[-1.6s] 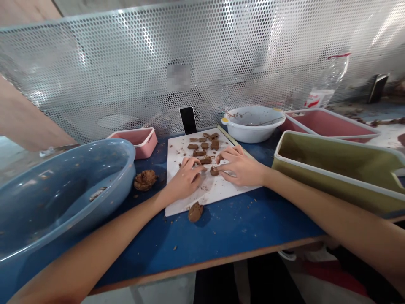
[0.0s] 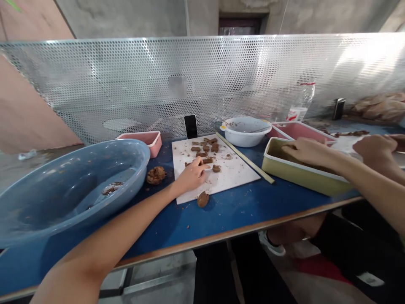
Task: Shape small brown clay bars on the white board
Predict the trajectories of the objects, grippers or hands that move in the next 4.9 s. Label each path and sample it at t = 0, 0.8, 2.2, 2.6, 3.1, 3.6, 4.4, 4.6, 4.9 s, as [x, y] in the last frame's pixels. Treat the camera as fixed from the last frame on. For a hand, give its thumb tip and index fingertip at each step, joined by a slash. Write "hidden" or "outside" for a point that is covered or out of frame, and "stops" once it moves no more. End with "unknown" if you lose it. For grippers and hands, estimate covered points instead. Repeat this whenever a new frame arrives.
right hand: [286, 143]/[286, 142] [226, 173]/[218, 169] [224, 174]/[216, 173] [222, 172]/[216, 173] [221, 173]/[215, 173] [221, 174]/[214, 172] [222, 174]/[215, 172] [222, 173]/[216, 172] [222, 168]/[220, 169]

